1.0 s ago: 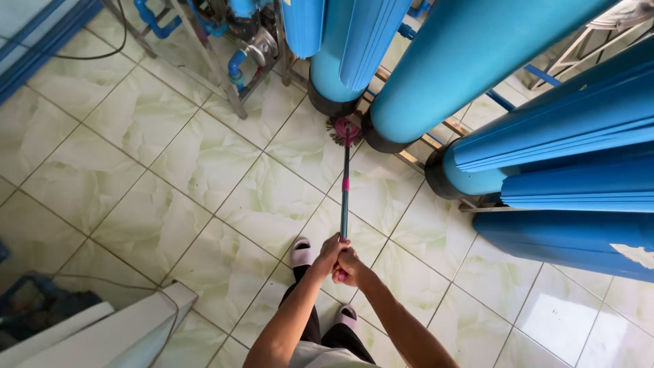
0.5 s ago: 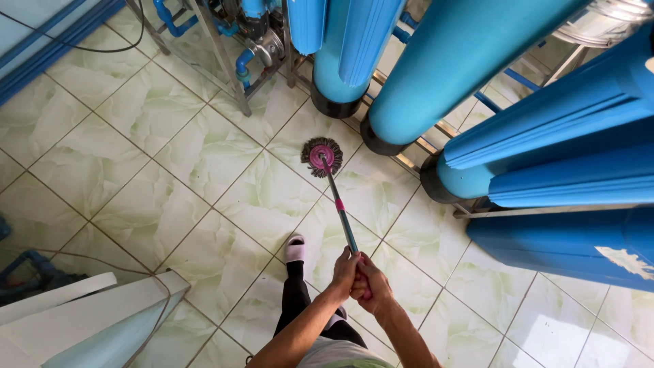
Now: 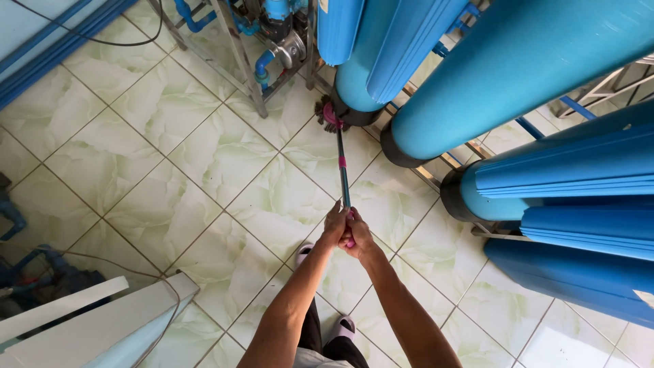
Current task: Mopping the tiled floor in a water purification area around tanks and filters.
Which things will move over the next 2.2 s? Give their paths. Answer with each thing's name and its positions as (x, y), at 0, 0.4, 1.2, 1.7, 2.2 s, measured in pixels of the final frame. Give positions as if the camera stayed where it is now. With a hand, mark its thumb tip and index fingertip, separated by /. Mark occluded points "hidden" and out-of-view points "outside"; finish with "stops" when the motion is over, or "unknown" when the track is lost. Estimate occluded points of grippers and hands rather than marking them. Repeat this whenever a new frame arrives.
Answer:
spin mop with pink round head: (342, 163) (329, 211) (302, 128) (286, 170) (292, 143)
left hand: (347, 207)/(339, 198) (346, 266)/(343, 255) (306, 164)/(306, 171) (304, 222)/(308, 228) (309, 193)/(315, 201)
right hand: (347, 218)/(347, 204) (352, 278)/(350, 264) (306, 171)/(304, 173) (304, 229)/(298, 223) (308, 196)/(304, 190)

